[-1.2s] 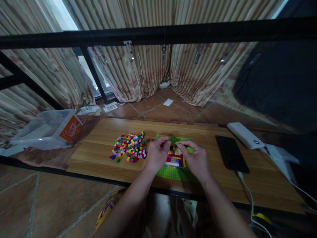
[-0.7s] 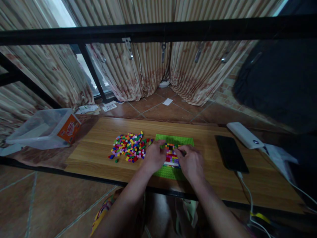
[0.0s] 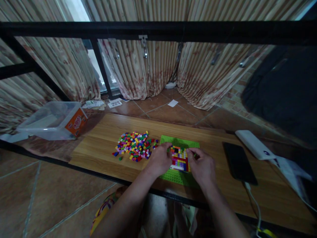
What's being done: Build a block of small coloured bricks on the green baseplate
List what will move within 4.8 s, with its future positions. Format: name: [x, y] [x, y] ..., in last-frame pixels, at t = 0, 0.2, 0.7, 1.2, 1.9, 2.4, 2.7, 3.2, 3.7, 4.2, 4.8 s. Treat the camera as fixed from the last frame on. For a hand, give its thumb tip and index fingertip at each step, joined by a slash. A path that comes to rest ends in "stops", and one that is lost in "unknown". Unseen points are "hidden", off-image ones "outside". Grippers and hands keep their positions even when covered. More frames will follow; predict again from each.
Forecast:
small blue brick: hidden hidden hidden hidden hidden hidden hidden [155, 138] [177, 146] hidden hidden
left hand: [170, 154]/[172, 145] [169, 154]/[172, 145] [169, 154]/[173, 145] [169, 154]/[173, 145] [140, 138]/[144, 138] [138, 150]/[140, 145] [138, 148]/[142, 145] [158, 141]/[158, 138] [180, 146]/[177, 149] [176, 147]/[177, 151] [168, 144]/[169, 148]
right hand: [188, 150]/[186, 152] [188, 147]/[187, 147] [182, 147]/[181, 147] [181, 147]/[179, 147] [193, 143]/[187, 146] [188, 144]/[184, 145] [185, 145]/[184, 145] [185, 145]/[183, 143] [183, 147]/[179, 145] [190, 145]/[187, 144] [186, 151]/[184, 152]

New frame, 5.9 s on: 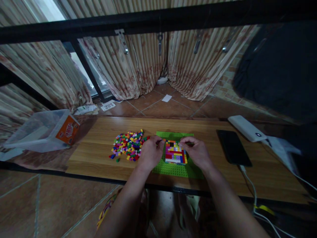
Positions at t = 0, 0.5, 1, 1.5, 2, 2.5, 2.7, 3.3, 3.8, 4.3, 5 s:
small blue brick: hidden hidden [163, 142] [163, 142] [163, 142] [163, 142] [163, 143] [164, 143] [173, 142] [175, 143] [167, 139]
left hand: [163, 142]/[165, 146] [163, 143]/[165, 146] [162, 145]/[166, 144] [162, 144]/[166, 144] [162, 145]/[166, 144] [162, 145]/[165, 144] [163, 145]/[166, 144] [164, 145]/[167, 146] [171, 144]/[175, 144] [175, 145]/[178, 147] [167, 140]/[170, 143]
right hand: [179, 143]/[180, 144] [181, 146]/[181, 147] [180, 145]/[180, 147] [181, 145]/[179, 144] [180, 144]/[179, 145] [181, 145]/[180, 146] [181, 143]/[181, 143] [179, 143]/[181, 144] [177, 143]/[174, 140] [180, 142]/[175, 142] [182, 144]/[181, 146]

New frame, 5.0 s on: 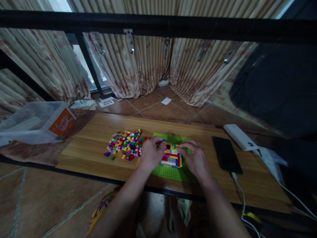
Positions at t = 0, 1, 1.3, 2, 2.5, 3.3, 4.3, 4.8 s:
small blue brick: [164, 141] [170, 143] [173, 144] [178, 146] hidden hidden hidden hidden
left hand: [164, 142]/[167, 145] [168, 145]/[171, 144] [172, 144]/[174, 142] [176, 147]/[177, 144] [167, 146]/[166, 140] [174, 147]/[173, 143] [159, 142]/[159, 137] [133, 148]/[136, 145]
right hand: [179, 147]/[178, 149] [175, 148]/[177, 145] [186, 145]/[183, 143] [181, 147]/[180, 146] [177, 149]/[176, 148] [176, 148]/[180, 149] [177, 146]/[179, 146] [177, 146]/[178, 146]

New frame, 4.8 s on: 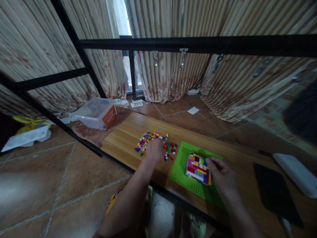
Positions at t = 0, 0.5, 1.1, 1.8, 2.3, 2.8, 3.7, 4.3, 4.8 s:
small pink brick: hidden hidden hidden hidden [177, 145] [207, 163] hidden hidden hidden
left hand: [160, 149]/[162, 147] [168, 153]/[171, 151] [158, 151]/[162, 149] [160, 148]/[161, 149] [175, 146]/[178, 146] [214, 165]/[208, 160] [196, 157]/[195, 152] stops
right hand: [207, 159]/[207, 160] [207, 160]/[206, 161] [207, 160]/[206, 161] [207, 159]/[205, 161] [226, 156]/[219, 156] [206, 168]/[205, 161] [209, 167]/[210, 162] [208, 165]/[211, 156] [208, 165]/[209, 157]

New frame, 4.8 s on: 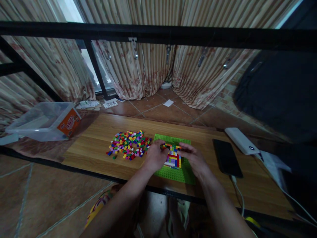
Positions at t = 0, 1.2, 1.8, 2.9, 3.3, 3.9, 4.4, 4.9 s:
small yellow brick: hidden hidden [171, 147] hidden hidden hidden hidden [177, 146]
left hand: [166, 149]/[166, 143] [131, 140]/[134, 141] [168, 148]/[172, 147] [162, 145]/[165, 145] [163, 146]/[166, 146] [163, 146]/[166, 146] [164, 146]/[167, 145] [176, 148]/[179, 147]
right hand: [177, 151]/[178, 144] [181, 146]/[182, 144] [174, 148]/[170, 144] [181, 149]/[180, 150] [179, 149]/[181, 149] [180, 147]/[181, 149] [180, 146]/[182, 148] [180, 149]/[178, 147]

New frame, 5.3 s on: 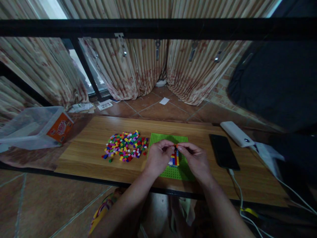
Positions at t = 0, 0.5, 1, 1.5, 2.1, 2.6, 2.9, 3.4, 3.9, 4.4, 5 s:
small red brick: hidden hidden hidden hidden hidden hidden hidden hidden hidden [144, 140] [164, 142]
left hand: [173, 147]/[175, 147] [163, 144]/[166, 143] [161, 144]/[164, 142] [159, 142]/[160, 140] [160, 141]/[162, 138] [163, 142]/[167, 137] [164, 141]/[169, 137] [138, 142]/[143, 137] [139, 143]/[143, 142] [145, 141]/[148, 140] [166, 145]/[166, 140]
right hand: [179, 147]/[178, 146] [177, 149]/[178, 150] [177, 149]/[179, 149] [177, 148]/[178, 149] [178, 140]/[174, 140] [177, 140]/[175, 138] [177, 140]/[176, 138] [182, 140]/[180, 139] [180, 141]/[179, 141] [182, 140]/[180, 139] [173, 146]/[168, 141]

